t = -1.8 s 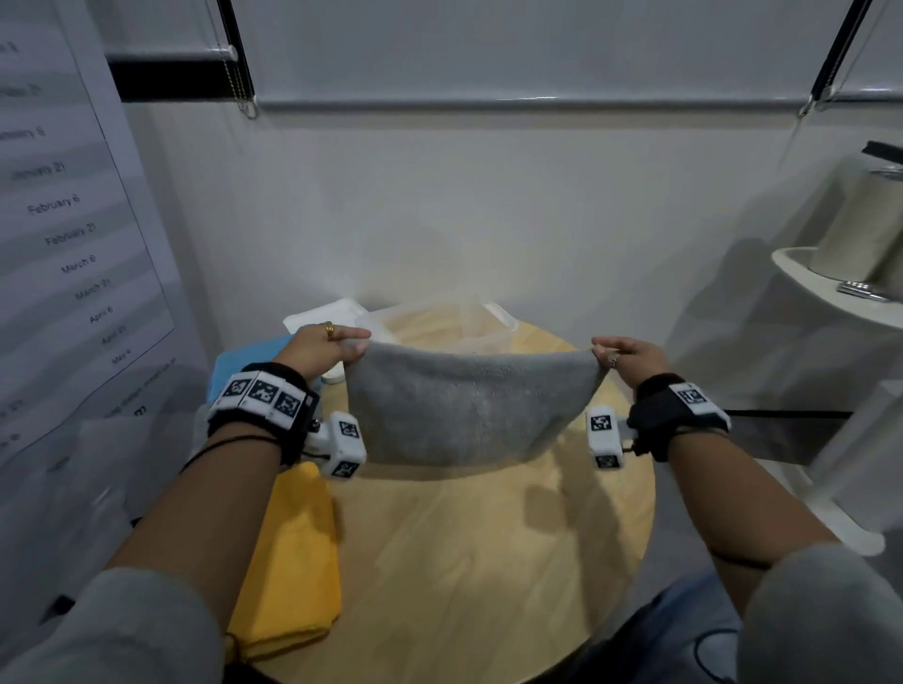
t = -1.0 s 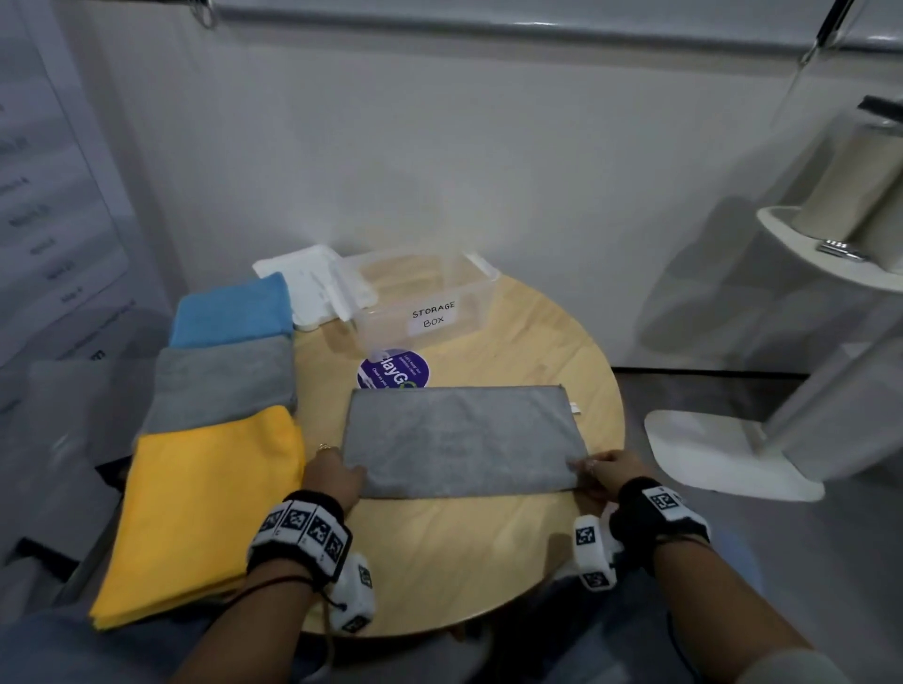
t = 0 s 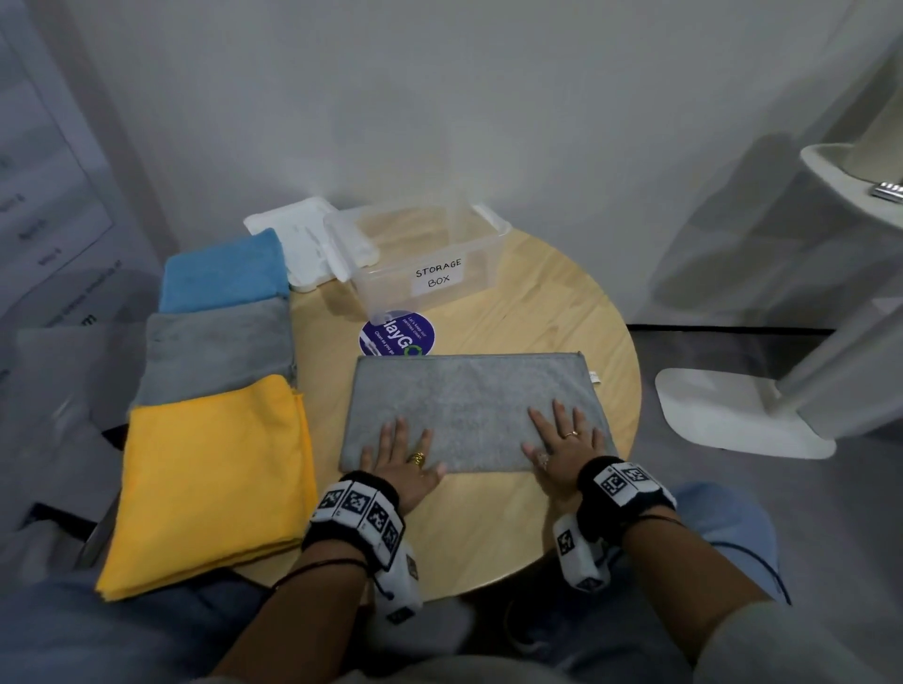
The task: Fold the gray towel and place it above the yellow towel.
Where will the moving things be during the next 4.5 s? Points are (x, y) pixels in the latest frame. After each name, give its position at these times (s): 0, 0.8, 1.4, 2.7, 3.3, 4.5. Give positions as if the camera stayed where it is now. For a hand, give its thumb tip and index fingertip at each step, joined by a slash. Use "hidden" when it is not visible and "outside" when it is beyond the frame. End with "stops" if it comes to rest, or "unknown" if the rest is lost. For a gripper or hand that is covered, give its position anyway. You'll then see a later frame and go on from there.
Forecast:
gray towel: (473, 410) (460, 412) (418, 408) (436, 422) (442, 424) (429, 452)
left hand: (443, 467)/(423, 430) (404, 444)/(403, 415) (371, 439)/(380, 390) (386, 422)/(367, 435) (392, 417)/(391, 407) (393, 425)/(387, 416)
right hand: (524, 445)/(533, 407) (547, 384)/(551, 397) (440, 464)/(438, 421) (463, 440)/(474, 441) (456, 434)/(477, 394) (429, 423)/(438, 400)

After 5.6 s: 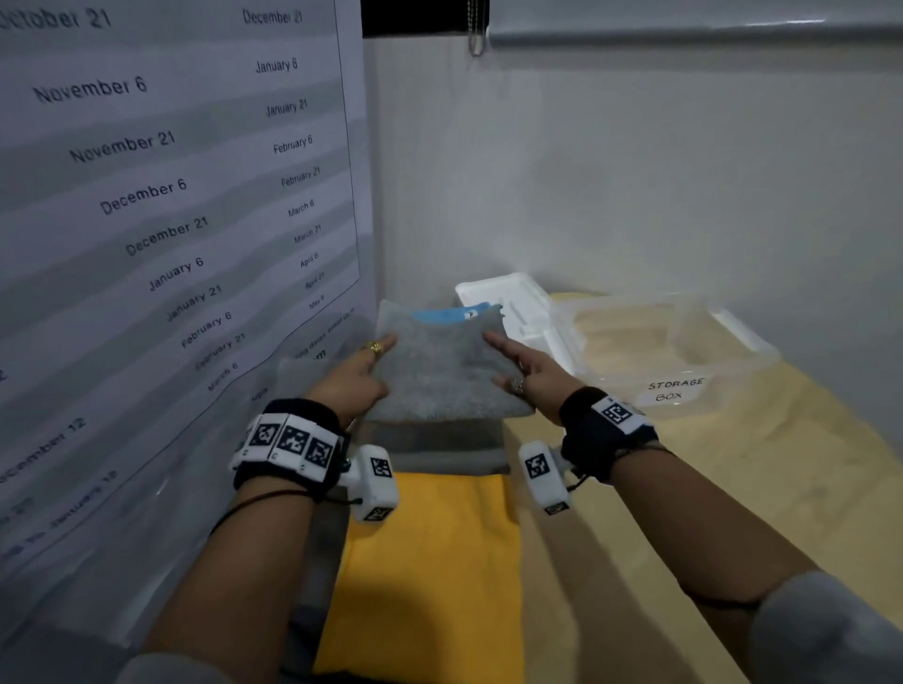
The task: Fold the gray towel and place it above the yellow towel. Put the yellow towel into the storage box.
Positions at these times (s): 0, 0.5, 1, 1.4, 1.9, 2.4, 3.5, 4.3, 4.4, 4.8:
gray towel: (443, 367) (454, 421) (451, 434) stops
yellow towel: (430, 571) (430, 571) (430, 571) (430, 571) (453, 573) (514, 578) (524, 597) (513, 594) (512, 589) (499, 588)
clear plastic storage box: (656, 353) (659, 356) (673, 400) (717, 501) (741, 552) stops
left hand: (384, 386)/(395, 333) (452, 447)/(436, 395) (533, 575)/(473, 493) (502, 533)/(469, 491) (457, 580)/(379, 526) (514, 613)/(453, 556) (444, 554)/(455, 511) (455, 582)/(491, 528) (464, 604)/(487, 546) (433, 602)/(437, 520)
right hand: (493, 383)/(485, 338) (567, 363)/(572, 334) (601, 454)/(619, 453) (709, 555)/(718, 573) (507, 609)/(534, 592) (618, 575)/(615, 583) outside/(471, 628) (512, 609)/(523, 573) (501, 634)/(535, 613) (508, 623)/(523, 602)

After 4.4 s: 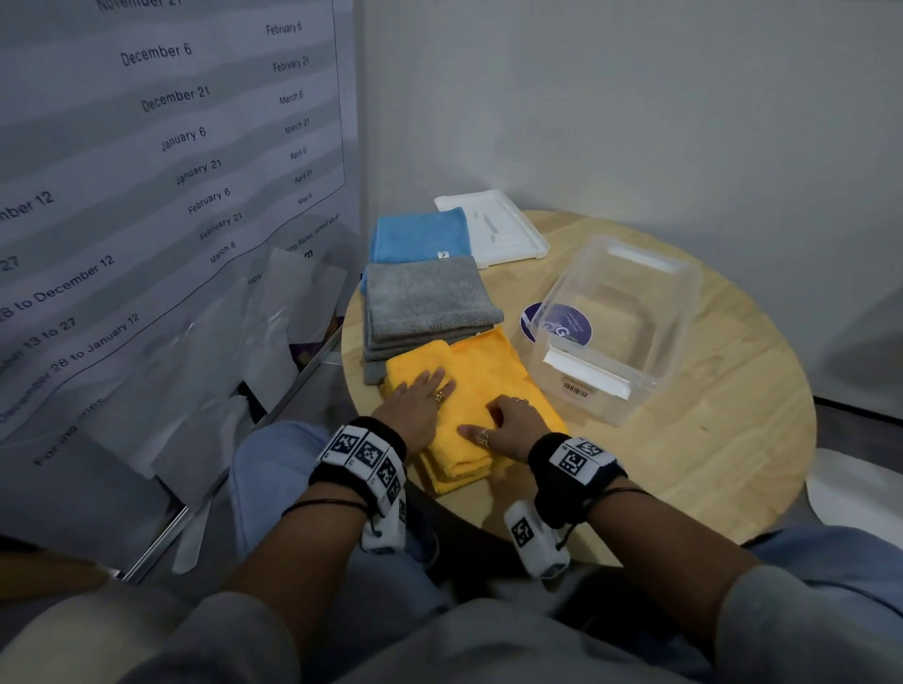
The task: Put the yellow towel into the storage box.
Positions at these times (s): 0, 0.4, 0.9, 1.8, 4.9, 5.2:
yellow towel: (468, 399) (458, 400) (517, 339) (674, 332) (663, 388) (663, 381)
left hand: (432, 414)/(451, 379) (407, 415)/(412, 361) (480, 300)/(458, 299) (632, 307)/(646, 300) (643, 369)/(622, 371) (460, 303)/(462, 292)
right hand: (458, 428)/(486, 422) (464, 420)/(477, 417) (542, 350)/(530, 317) (705, 330)/(697, 312) (677, 370)/(687, 379) (549, 299)/(555, 307)

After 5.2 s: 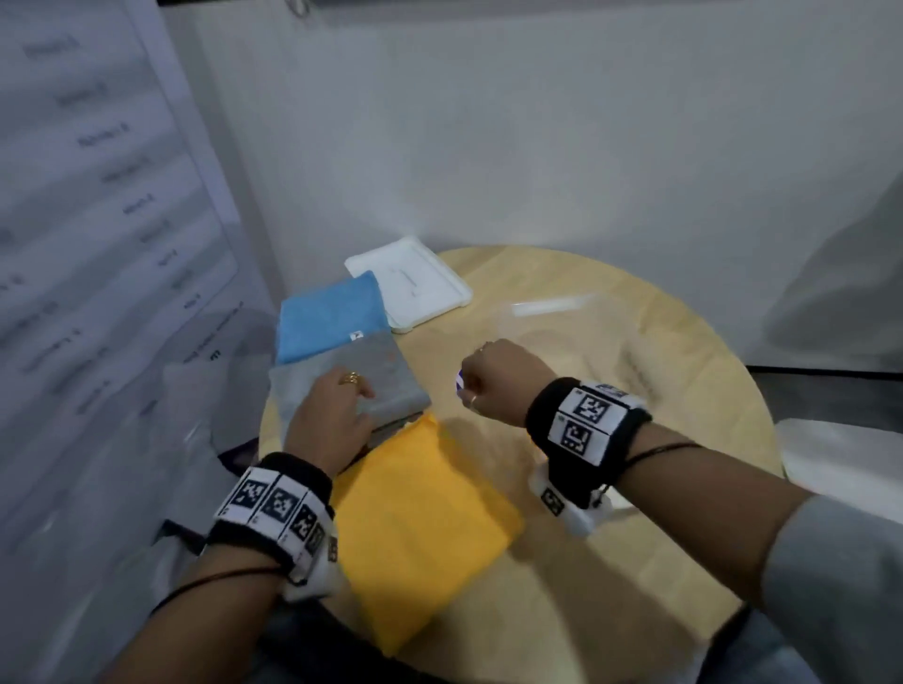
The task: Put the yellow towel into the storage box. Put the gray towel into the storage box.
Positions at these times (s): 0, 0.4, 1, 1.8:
gray towel: (360, 381) (329, 386) (323, 382) (332, 387)
left hand: (368, 409)/(369, 393) (317, 448)/(310, 447) (281, 370)/(265, 363) (315, 392)/(286, 400)
right hand: (463, 389)/(473, 393) (404, 413)/(400, 405) (370, 337)/(385, 349) (367, 374)/(394, 366)

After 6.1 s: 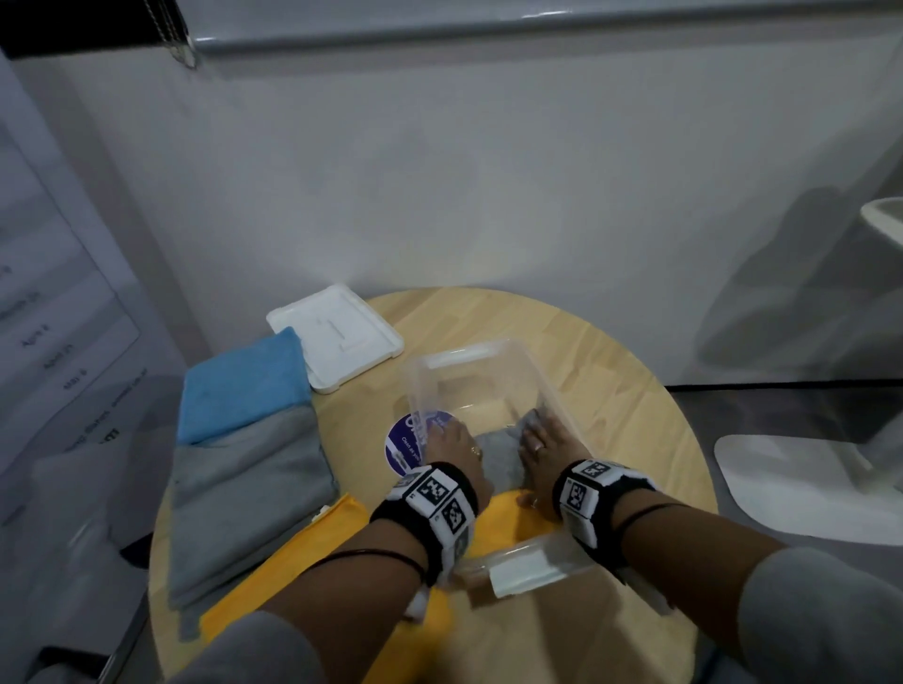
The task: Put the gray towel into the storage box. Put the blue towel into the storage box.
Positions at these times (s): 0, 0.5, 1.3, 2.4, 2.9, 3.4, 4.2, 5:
blue towel: (244, 385) (244, 385) (226, 370) (310, 650) (318, 600) (351, 601) (352, 597) (350, 591)
clear plastic storage box: (501, 451) (501, 451) (501, 451) (501, 451) (501, 451) (482, 435) (550, 445) (561, 464)
left hand: (473, 464)/(458, 426) (178, 417)/(203, 401) (194, 397)/(194, 396) outside (242, 594)/(231, 587) (324, 575)/(312, 552) (370, 582)/(334, 543) (366, 576)/(342, 560)
right hand: (520, 468)/(522, 428) (308, 382)/(315, 383) (280, 369)/(272, 365) (417, 680)/(409, 656) (380, 558)/(402, 539) (444, 554)/(440, 525) (534, 532)/(532, 477) (414, 569)/(423, 551)

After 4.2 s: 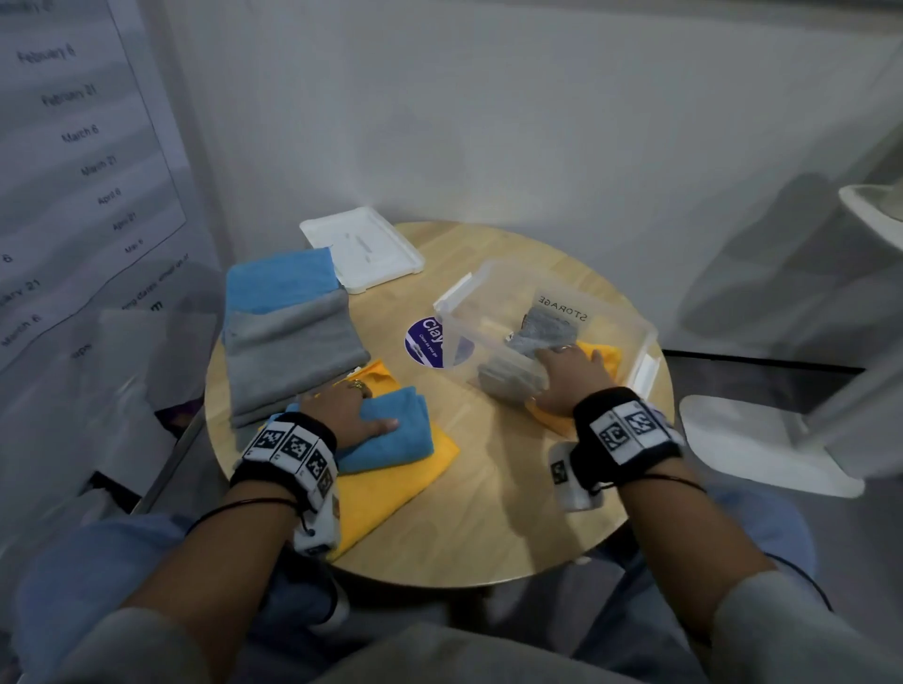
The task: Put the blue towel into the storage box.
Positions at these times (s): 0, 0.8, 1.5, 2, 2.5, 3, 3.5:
blue towel: (381, 430) (381, 423) (370, 403) (511, 285) (500, 322) (499, 331) (496, 337)
left hand: (398, 418)/(366, 395) (395, 412)/(373, 405) (387, 385)/(367, 384) (506, 293)/(468, 243) (488, 339)/(487, 319) (473, 338)/(484, 299) (472, 339)/(476, 291)
right hand: (533, 390)/(535, 356) (439, 400)/(445, 395) (413, 367)/(420, 368) (533, 263)/(522, 271) (511, 322)/(503, 325) (524, 307)/(537, 313) (496, 375)/(477, 347)

